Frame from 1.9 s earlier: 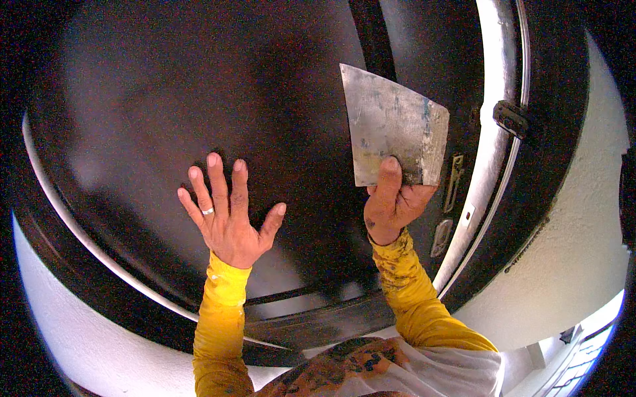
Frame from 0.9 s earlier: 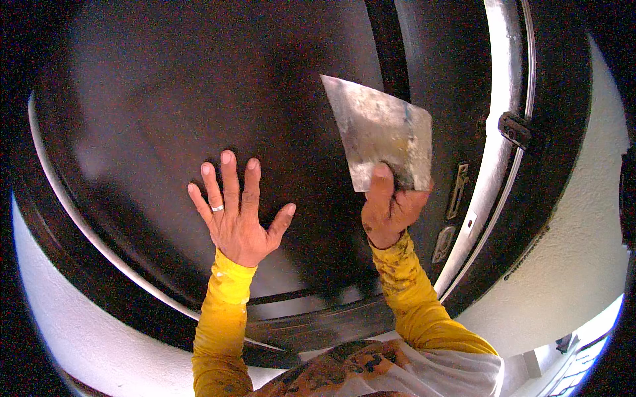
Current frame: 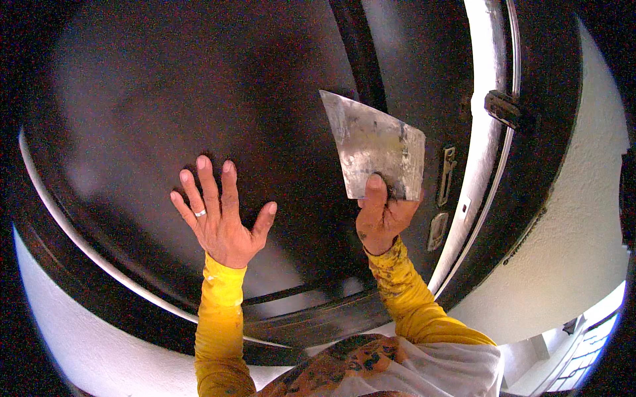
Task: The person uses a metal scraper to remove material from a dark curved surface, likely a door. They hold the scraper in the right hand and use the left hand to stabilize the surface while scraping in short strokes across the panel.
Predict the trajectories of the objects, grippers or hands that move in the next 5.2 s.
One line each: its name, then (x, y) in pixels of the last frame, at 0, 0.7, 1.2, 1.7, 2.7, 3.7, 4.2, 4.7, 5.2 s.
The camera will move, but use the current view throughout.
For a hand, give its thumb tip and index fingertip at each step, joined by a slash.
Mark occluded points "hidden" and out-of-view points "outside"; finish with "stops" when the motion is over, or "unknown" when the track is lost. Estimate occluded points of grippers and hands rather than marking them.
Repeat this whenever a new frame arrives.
wide metal scraper: (377, 151) (390, 159) (393, 157) (384, 156) (371, 109) (364, 99) (378, 101) (314, 146) (298, 116)
right hand: (373, 180)/(377, 169) (375, 187)/(379, 174) (386, 185)/(391, 171) (380, 184)/(386, 171) (377, 146)/(389, 134) (371, 131)/(383, 123) (376, 131)/(383, 122) (322, 175)/(332, 126) (316, 158)/(327, 91)

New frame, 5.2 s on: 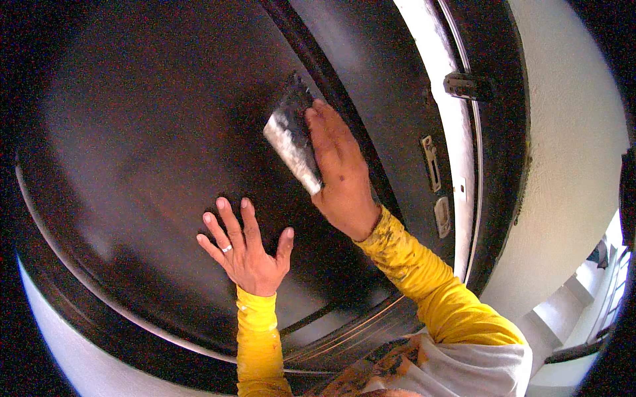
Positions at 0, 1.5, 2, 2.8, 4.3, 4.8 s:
wide metal scraper: (296, 131) (256, 101) (283, 75) (322, 75) (319, 41) (307, 28)
right hand: (318, 165)/(314, 106) (289, 114)/(276, 72) (300, 97)/(303, 49) (314, 91)/(313, 86) (309, 52)/(307, 57) (300, 35)/(300, 39)

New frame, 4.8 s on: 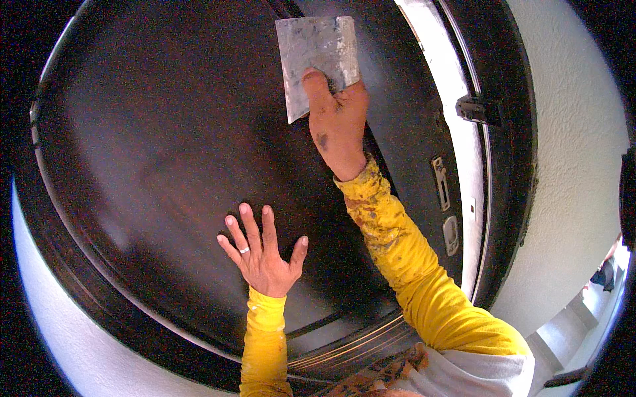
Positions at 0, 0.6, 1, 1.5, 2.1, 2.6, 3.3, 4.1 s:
wide metal scraper: (318, 63) (333, 54) (321, 68) (317, 95) (304, 86) (296, 87) (298, 85) (295, 79)
right hand: (311, 71)/(312, 73) (326, 64)/(326, 69) (316, 82)/(319, 81) (311, 105)/(311, 104) (303, 96)/(302, 94) (295, 96)/(295, 89) (291, 100)/(293, 86) (288, 92)/(286, 88)

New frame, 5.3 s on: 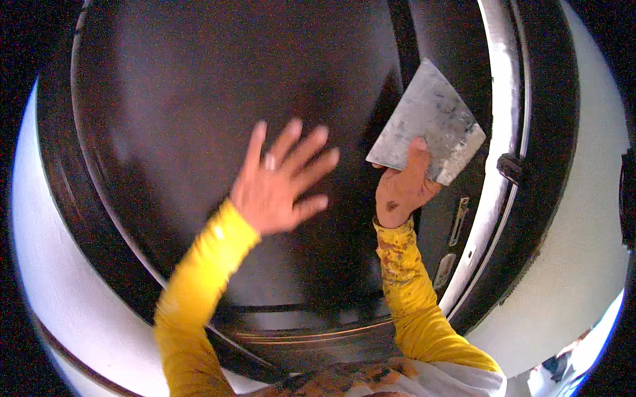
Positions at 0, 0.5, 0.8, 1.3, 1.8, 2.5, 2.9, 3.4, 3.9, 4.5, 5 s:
wide metal scraper: (426, 125) (432, 115) (426, 123) (352, 242) (349, 265) (396, 195) (391, 199) (407, 265) (397, 283) (398, 278) (400, 268)
left hand: (324, 201)/(326, 151) (333, 161)/(319, 113) (334, 307)/(315, 288) (303, 303)/(264, 295) (294, 305)/(261, 298) (288, 309)/(258, 301) (281, 310)/(252, 302) (282, 283)/(247, 267) unknown
right hand: (409, 134)/(438, 123) (402, 138)/(427, 126) (410, 153)/(429, 137) (362, 254)/(358, 239) (361, 270)/(361, 264) (407, 209)/(404, 187) (395, 226)/(393, 213) (396, 282)/(402, 270) (391, 294)/(406, 283) (391, 290)/(402, 280) (395, 279)/(395, 274)

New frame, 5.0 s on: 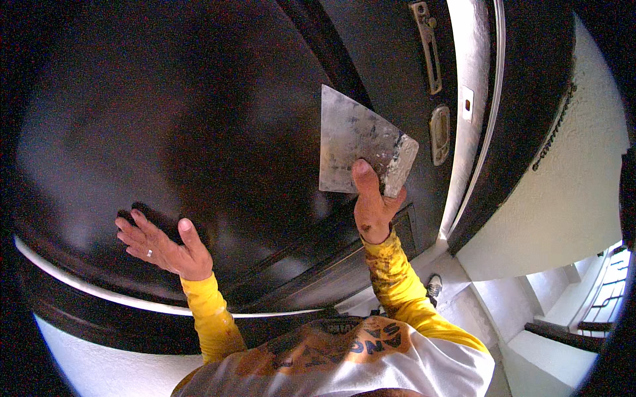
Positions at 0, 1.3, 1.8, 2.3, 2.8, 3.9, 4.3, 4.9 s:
wide metal scraper: (362, 145) (289, 84) (306, 62) (304, 71) (313, 81) (304, 80) (303, 80) (296, 78)
right hand: (359, 164)/(359, 157) (291, 101)/(291, 96) (308, 79)/(301, 83) (296, 93)/(302, 81) (303, 103)/(305, 93) (295, 107)/(299, 95) (293, 108)/(293, 101) (284, 109)/(286, 101)

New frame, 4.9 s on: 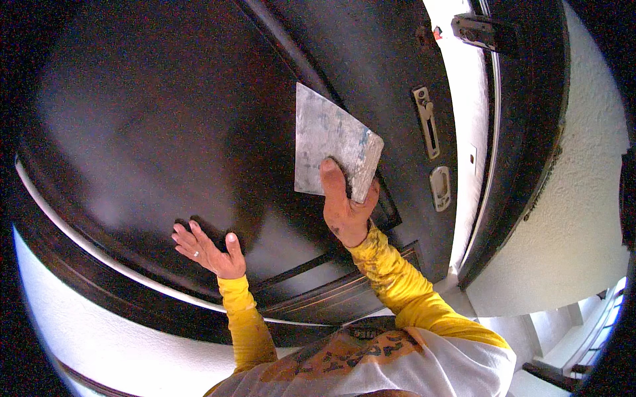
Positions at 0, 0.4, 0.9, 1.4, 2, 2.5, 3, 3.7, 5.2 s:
wide metal scraper: (334, 145) (323, 130) (330, 148) (334, 165) (343, 166) (334, 161) (348, 154) (348, 154) (283, 162)
right hand: (324, 169)/(325, 161) (318, 150)/(317, 146) (323, 167)/(324, 157) (331, 185)/(333, 169) (340, 183)/(341, 175) (331, 180)/(334, 172) (342, 172)/(343, 166) (343, 174)/(344, 166) (299, 134)/(300, 147)

